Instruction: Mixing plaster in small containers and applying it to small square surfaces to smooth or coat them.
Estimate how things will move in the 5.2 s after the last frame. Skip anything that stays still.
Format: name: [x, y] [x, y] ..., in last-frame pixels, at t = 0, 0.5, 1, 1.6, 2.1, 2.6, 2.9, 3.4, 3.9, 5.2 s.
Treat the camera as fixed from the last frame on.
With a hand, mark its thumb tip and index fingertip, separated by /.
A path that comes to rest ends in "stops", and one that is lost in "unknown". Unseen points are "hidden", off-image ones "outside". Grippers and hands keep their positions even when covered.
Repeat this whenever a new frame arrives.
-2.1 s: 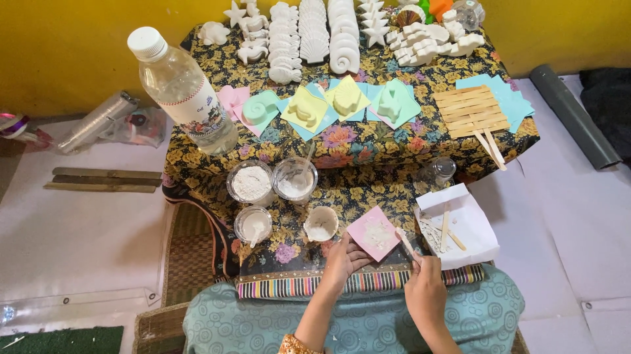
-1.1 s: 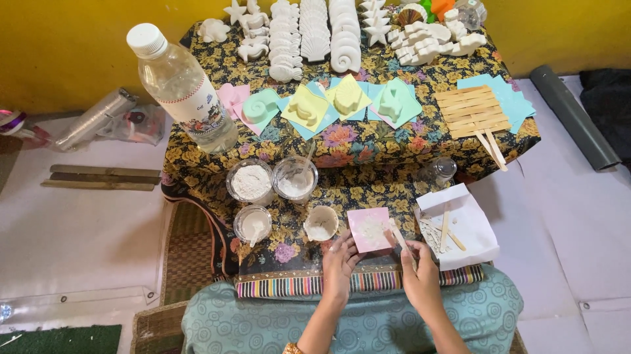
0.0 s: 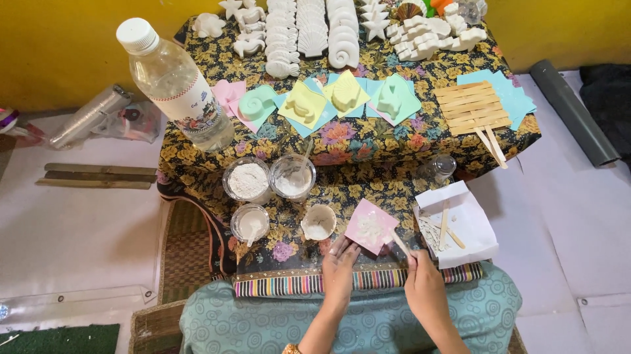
wooden craft stick: [401, 245] [396, 242] [389, 240] [388, 239] [387, 240] [396, 232] [385, 225] [395, 221] [393, 228] [386, 242]
left hand: [356, 253]/[344, 235] [373, 255]/[355, 236] [364, 249]/[348, 225] [357, 245]/[349, 221] [355, 243]/[349, 222] [352, 242]/[350, 223] [352, 242]/[350, 223] [354, 246]/[342, 228] [361, 246]/[337, 222] [353, 240]/[346, 221]
right hand: [411, 263]/[410, 259] [404, 268]/[404, 249] [402, 248]/[399, 243] [399, 254]/[399, 244] [397, 260]/[398, 249] [400, 245]/[402, 236] [398, 241]/[395, 227] [408, 242]/[405, 227] [405, 254]/[400, 231] [401, 261]/[398, 245]

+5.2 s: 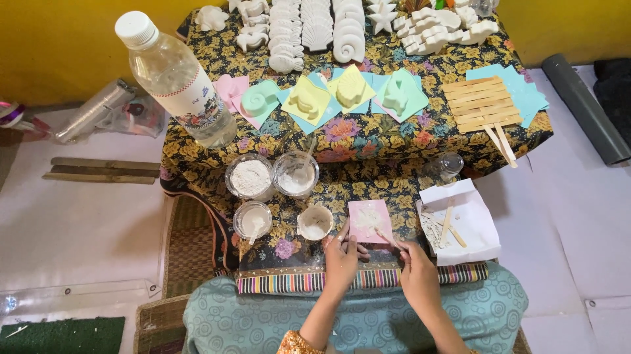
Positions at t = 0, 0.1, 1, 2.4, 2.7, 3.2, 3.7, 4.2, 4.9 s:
wooden craft stick: [389, 240] [385, 244] [396, 244] [393, 245] [378, 247] [384, 240] [395, 260] [396, 252] [325, 230]
left hand: [356, 238]/[349, 218] [356, 238]/[349, 218] [358, 239]/[349, 221] [340, 236]/[359, 231] [339, 235]/[362, 232] [336, 230]/[365, 236] [336, 229]/[366, 236] [337, 231]/[366, 237] [337, 249]/[351, 242]
right hand: [405, 259]/[402, 244] [404, 265]/[398, 250] [405, 261]/[404, 251] [406, 261]/[401, 251] [386, 269]/[387, 256] [397, 256]/[394, 247] [410, 281]/[406, 269] [409, 272]/[407, 262] [251, 221]/[240, 201]

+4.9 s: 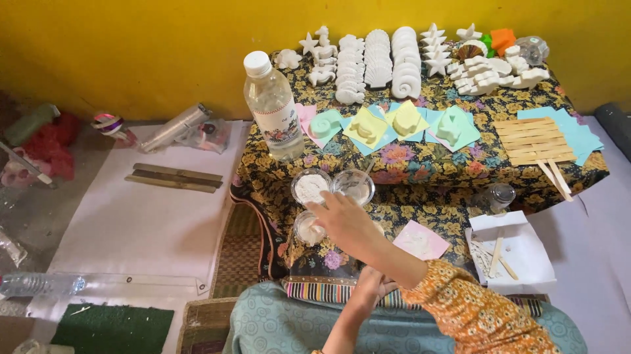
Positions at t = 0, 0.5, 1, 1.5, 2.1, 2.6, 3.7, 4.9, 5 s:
pink square mold with plaster: [420, 243] [420, 243] [418, 245] [421, 242] [411, 221] [409, 221] [406, 212] [400, 193] [399, 193]
wooden craft stick: [379, 241] [327, 214] stops
paper mixing cup: [369, 237] [369, 237] [349, 227] stops
popsicle-stick hand fan: [533, 141] [533, 141] [533, 141] [533, 141] [533, 141] [544, 126] [489, 236] [514, 231] [506, 219]
left hand: [385, 262]/[398, 259] [383, 260]/[349, 241] [360, 253]/[332, 236] [374, 246]/[405, 245] [400, 220]/[412, 217] [396, 221]/[408, 218] [393, 213]/[411, 215] [386, 192]/[398, 187] [384, 190]/[399, 186]
right hand: [317, 221]/[310, 201] [436, 272]/[466, 250] [434, 267]/[437, 253] [436, 259]/[434, 242] [562, 200]/[579, 193] [587, 160]/[574, 150] [593, 259]/[567, 246] [605, 258]/[588, 248] [587, 255]/[571, 247]

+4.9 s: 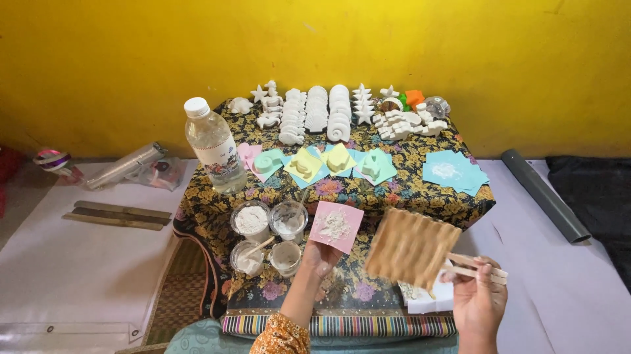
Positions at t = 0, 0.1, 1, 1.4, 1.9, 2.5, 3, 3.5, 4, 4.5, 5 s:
popsicle-stick hand fan: [411, 248] [407, 239] [387, 250] [405, 231] [399, 245] [426, 234] [426, 233] [385, 260] [386, 259] [418, 241] [407, 233]
left hand: [321, 225]/[333, 220] [319, 223]/[333, 219] [309, 222]/[325, 221] [312, 226]/[326, 225] [324, 232]/[328, 222] [325, 230]/[334, 227] [326, 230]/[335, 225] [329, 234]/[325, 215] [322, 230]/[328, 227] [326, 237]/[325, 226] [322, 233]/[321, 227]
right hand: [479, 266]/[469, 259] [468, 265]/[459, 260] [454, 273]/[445, 267] [455, 275]/[448, 268] [467, 279]/[459, 272] [460, 278]/[452, 274] [453, 281]/[448, 278] [460, 287]/[450, 282] [455, 290]/[449, 286] [440, 287]/[436, 281] [436, 278]/[427, 276]

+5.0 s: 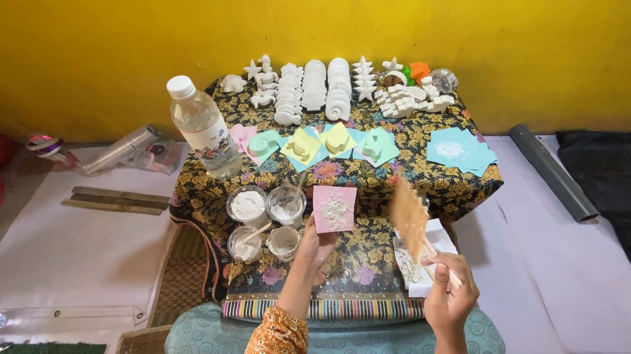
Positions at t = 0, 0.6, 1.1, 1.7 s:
popsicle-stick hand fan: [409, 216] [412, 210] [409, 213] [454, 206]
right hand: [439, 263]/[430, 260] [453, 257]/[445, 253] [464, 256]/[456, 255] [475, 259]/[467, 257]

